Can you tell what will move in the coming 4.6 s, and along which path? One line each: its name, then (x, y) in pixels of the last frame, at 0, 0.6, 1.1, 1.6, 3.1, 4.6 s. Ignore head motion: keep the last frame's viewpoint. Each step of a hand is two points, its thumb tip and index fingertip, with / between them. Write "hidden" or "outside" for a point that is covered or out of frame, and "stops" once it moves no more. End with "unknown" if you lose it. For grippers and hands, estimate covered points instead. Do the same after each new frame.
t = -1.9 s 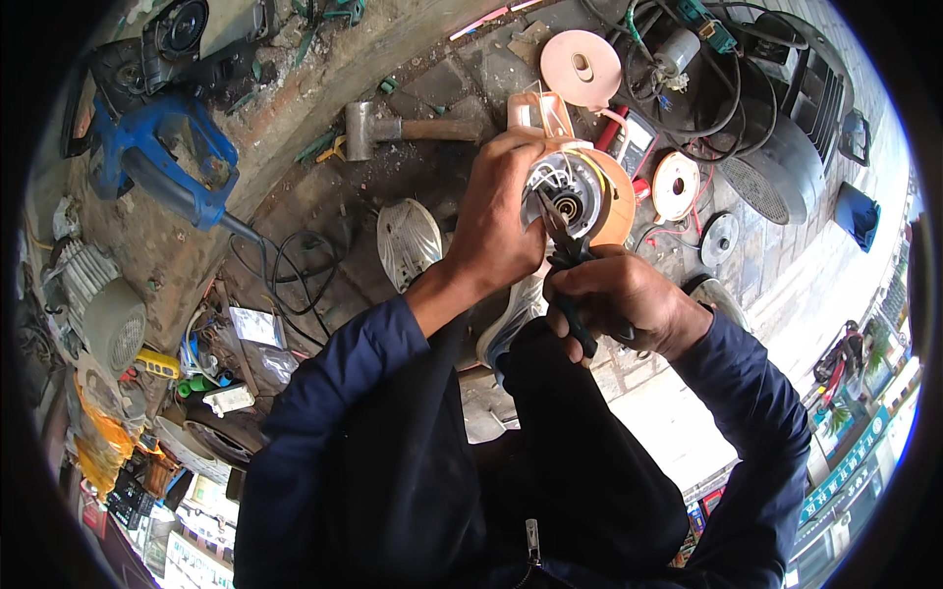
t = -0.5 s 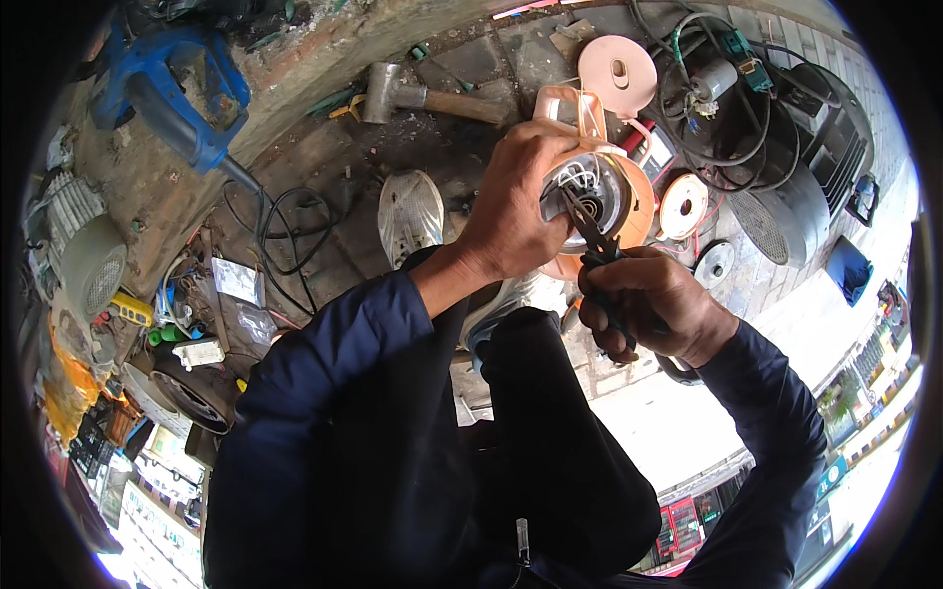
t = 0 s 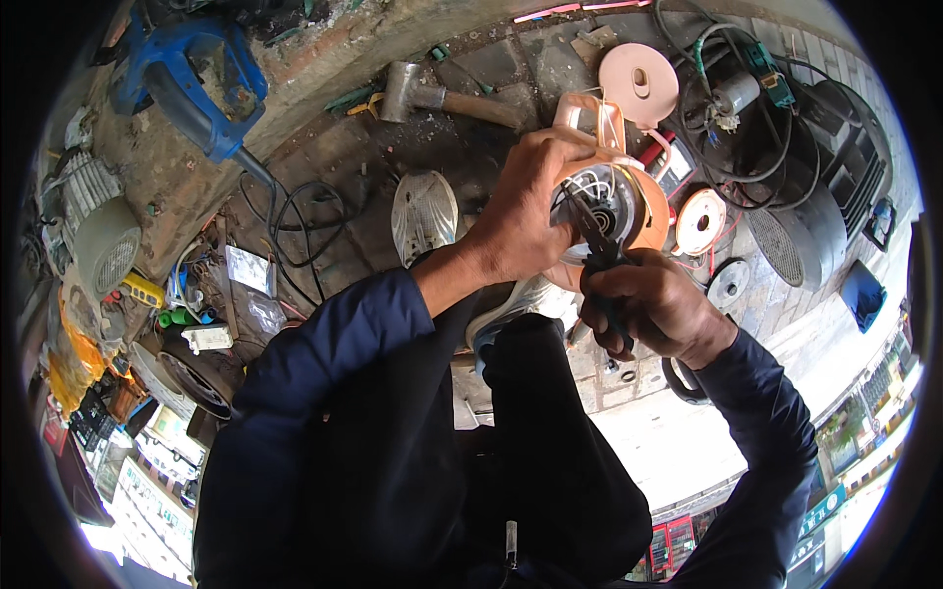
teal-handled needle-nose pliers: (603, 256) (614, 277) (601, 262) (622, 303) (594, 320) (636, 315)
left hand: (582, 217)/(596, 145) (584, 223)/(589, 141) (561, 201)/(598, 158) (590, 169)/(596, 159) (570, 181)/(591, 164) (586, 228)/(568, 144)
right hand: (598, 277)/(588, 292) (613, 306)/(594, 318) (616, 276)/(565, 296) (609, 344)/(570, 318) (572, 349)/(549, 330) (614, 351)/(598, 316)

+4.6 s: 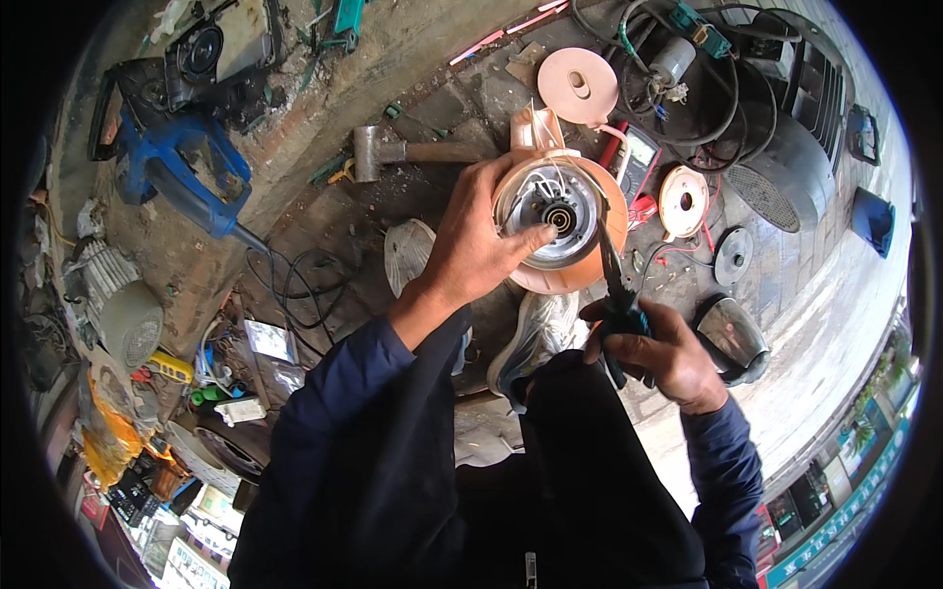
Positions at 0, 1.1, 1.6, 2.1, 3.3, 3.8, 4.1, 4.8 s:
teal-handled needle-nose pliers: (622, 303) (592, 339) (555, 314) (554, 312) (577, 309) (583, 303) (603, 293) (590, 246)
left hand: (553, 234)/(516, 161) (547, 224)/(515, 162) (547, 224)/(515, 161) (546, 223)/(515, 162) (543, 225)/(513, 161) (546, 226)/(516, 162) (547, 229)/(527, 163) (558, 222)/(534, 157)
right hand: (605, 344)/(587, 315) (580, 356)/(558, 361) (545, 331)/(521, 334) (544, 326)/(520, 336) (585, 315)/(557, 334) (587, 313)/(566, 337) (605, 301)/(596, 331) (625, 275)/(641, 273)

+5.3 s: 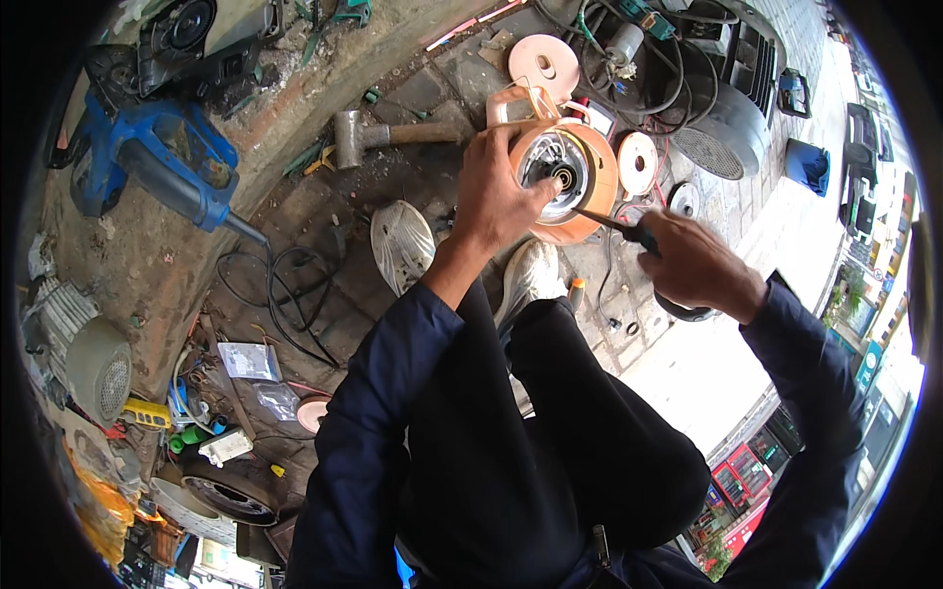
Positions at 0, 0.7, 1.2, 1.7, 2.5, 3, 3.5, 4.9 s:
teal-handled needle-nose pliers: (638, 236) (601, 296) hidden hidden hidden hidden hidden hidden
right hand: (647, 261)/(645, 246) (594, 315)/(589, 307) (565, 298)/(571, 292) (563, 229)/(566, 204) (560, 237)/(557, 206) stops

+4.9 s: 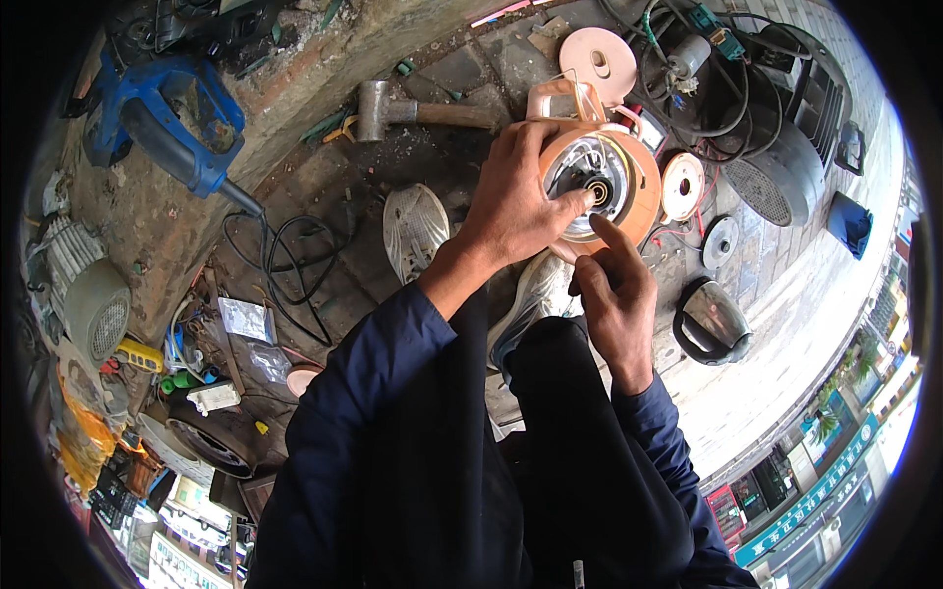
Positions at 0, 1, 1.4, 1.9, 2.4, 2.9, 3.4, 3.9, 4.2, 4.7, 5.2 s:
pink electric kettle body: (597, 190) (598, 189) (598, 190) (598, 189) (597, 189) (588, 193) (575, 189) (575, 183) stops
left hand: (582, 196)/(569, 127) (582, 196)/(567, 127) (583, 197)/(570, 128) (580, 195)/(567, 127) (582, 197)/(570, 127) (566, 194)/(573, 134) (571, 230)/(573, 217) (571, 228)/(571, 211) (567, 228)/(567, 213) (564, 223)/(568, 216) (560, 215)/(564, 206)
right hand: (583, 261)/(592, 221) (575, 261)/(589, 219) (576, 262)/(589, 220) (576, 267)/(592, 219) (576, 265)/(588, 220) (621, 252)/(630, 237) (596, 246)/(617, 230) stops

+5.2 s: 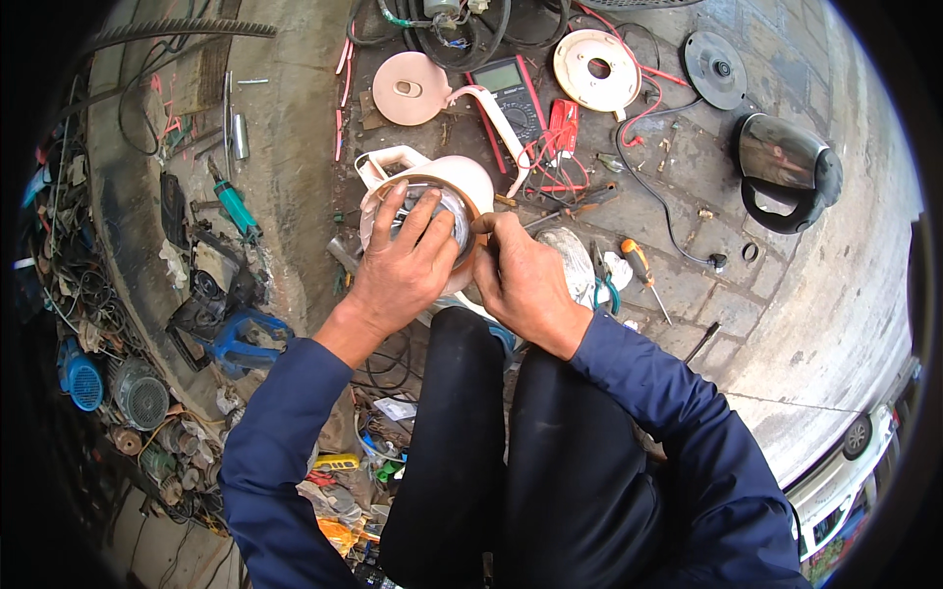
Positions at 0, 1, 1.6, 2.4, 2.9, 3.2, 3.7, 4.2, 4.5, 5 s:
teal-handled needle-nose pliers: (603, 278) (600, 274) (618, 280) (628, 285) (460, 305) (456, 298) (448, 295) (446, 295) (457, 285) (466, 240)
left hand: (443, 251)/(440, 243) (443, 254)/(442, 244) (405, 288)/(395, 277) (444, 292)/(437, 284) (456, 291)/(445, 277) (463, 290)/(450, 274) (466, 289)/(452, 271) (464, 288)/(451, 270) (468, 285)/(455, 269) (481, 280)/(463, 263)
right hand: (480, 253)/(481, 224) (592, 280)/(603, 259) (615, 288)/(630, 268) (624, 299)/(616, 283) (488, 316)/(483, 338) (482, 309)/(477, 339) (480, 301)/(468, 334) (478, 300)/(468, 324) (489, 290)/(493, 316) (508, 242)/(534, 237)

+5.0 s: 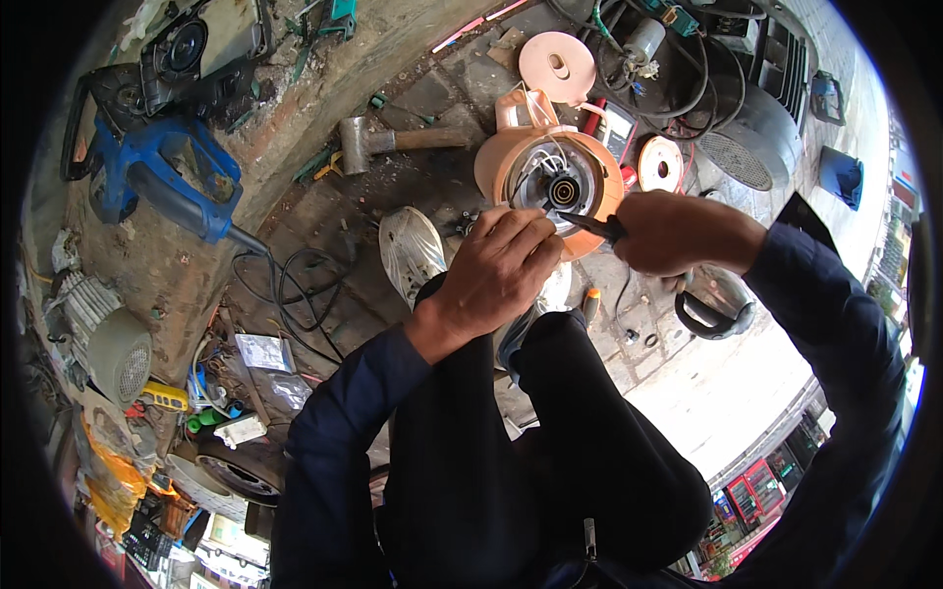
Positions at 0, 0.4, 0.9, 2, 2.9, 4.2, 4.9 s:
teal-handled needle-nose pliers: (610, 230) (634, 255) (584, 268) (587, 266) (615, 255) (582, 270) (609, 224)
right hand: (625, 250)/(631, 257) (646, 275)/(653, 274) (590, 279)/(567, 300) (592, 274)/(570, 298) (626, 280)/(631, 282) (585, 281)/(568, 301) (630, 243)/(640, 247)

